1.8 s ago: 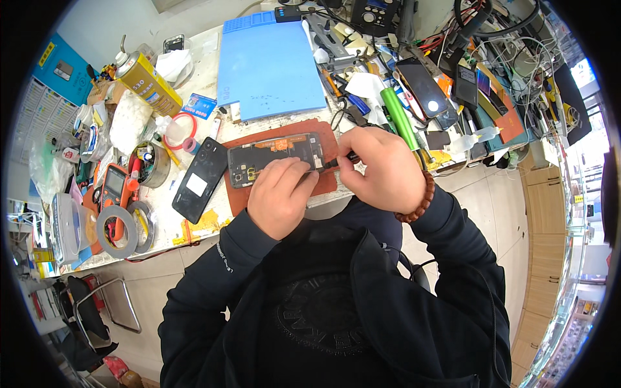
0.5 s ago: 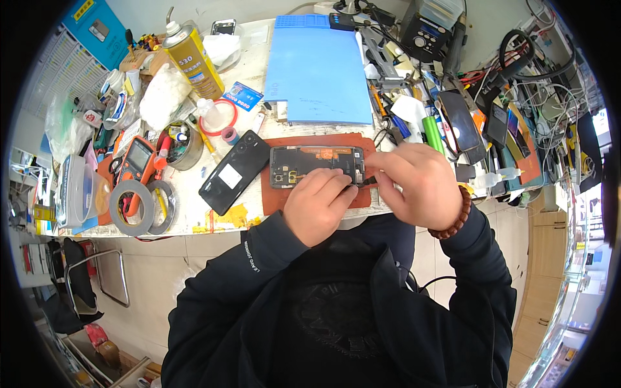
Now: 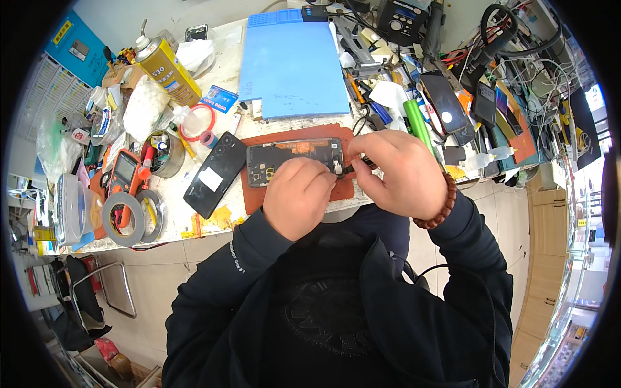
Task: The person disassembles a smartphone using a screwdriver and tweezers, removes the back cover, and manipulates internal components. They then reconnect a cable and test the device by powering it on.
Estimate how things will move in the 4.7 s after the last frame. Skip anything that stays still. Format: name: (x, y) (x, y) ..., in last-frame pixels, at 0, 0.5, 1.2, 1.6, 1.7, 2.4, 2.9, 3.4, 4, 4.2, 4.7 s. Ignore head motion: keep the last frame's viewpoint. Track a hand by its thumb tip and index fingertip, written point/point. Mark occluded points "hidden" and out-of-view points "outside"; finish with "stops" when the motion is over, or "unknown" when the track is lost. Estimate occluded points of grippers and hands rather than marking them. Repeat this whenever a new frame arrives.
smartphone with back cover removed: (294, 161) (302, 160) (302, 160) (300, 160) (300, 162) (327, 141) (297, 155) (318, 163) (295, 141) (272, 145) (273, 161)
black precision screwdriver: (357, 166) (393, 156) (402, 150) (379, 135) (381, 140) stops
left hand: (327, 185)/(331, 178) (300, 132)/(301, 130) (278, 121)/(275, 107) (284, 194)/(288, 133) (282, 191)/(289, 134) (310, 201)/(249, 101) (334, 193)/(341, 133) (316, 164)/(313, 117) (305, 172)/(296, 116) (237, 134)/(290, 119) (263, 173)/(274, 148)
right hand: (358, 162)/(358, 153) (386, 158)/(389, 146) (400, 157)/(402, 150) (380, 159)/(377, 146) (369, 160)/(368, 140) (370, 156)/(348, 153) (355, 182)/(336, 165) (371, 175)/(366, 148) (378, 179)/(376, 160) (376, 182)/(375, 163) (412, 164)/(414, 153)

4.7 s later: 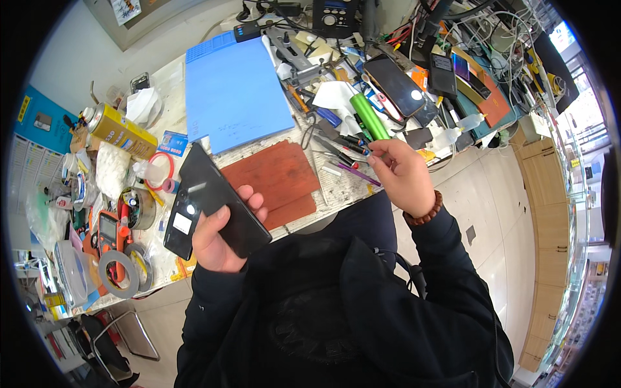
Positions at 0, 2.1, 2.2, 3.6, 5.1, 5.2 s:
smartphone with back cover removed: (221, 201) (227, 182) (227, 182) (231, 191) (244, 196) (245, 197)
clear squeeze bottle with needle tip: (445, 139) (315, 257) (315, 258) (318, 250) (341, 248) (341, 249)
left hand: (222, 210)/(227, 182) (160, 184)/(250, 155) (159, 184)/(250, 155) (160, 191)/(250, 157) (247, 205)/(241, 156) (248, 206)/(242, 156)
right hand: (373, 161)/(373, 148) (305, 259)/(260, 229) (305, 260)/(259, 230) (303, 264)/(258, 220) (321, 235)/(282, 214) (322, 237)/(283, 217)

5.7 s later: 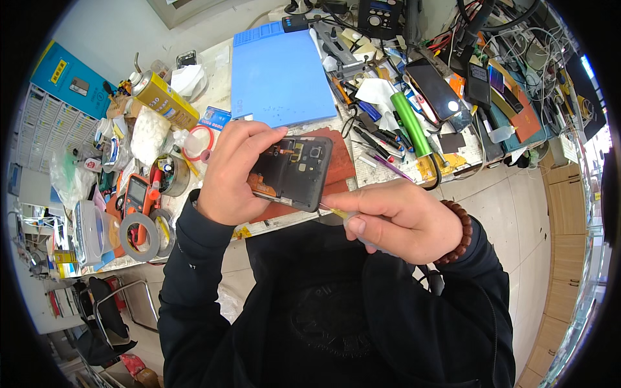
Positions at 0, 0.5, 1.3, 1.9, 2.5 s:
smartphone with back cover removed: (283, 171) (289, 153) (245, 134) (273, 179) (276, 176)
clear squeeze bottle with needle tip: (367, 232) (367, 206) (479, 140) stops
left hand: (277, 175)/(284, 131) (255, 151)/(280, 116) (266, 157)/(257, 121) (274, 199)/(275, 168) (278, 195)/(274, 174)
right hand: (354, 224)/(322, 203) (352, 211)/(335, 193) (494, 136)/(502, 126) (315, 182)/(311, 172) (323, 176)/(323, 170)

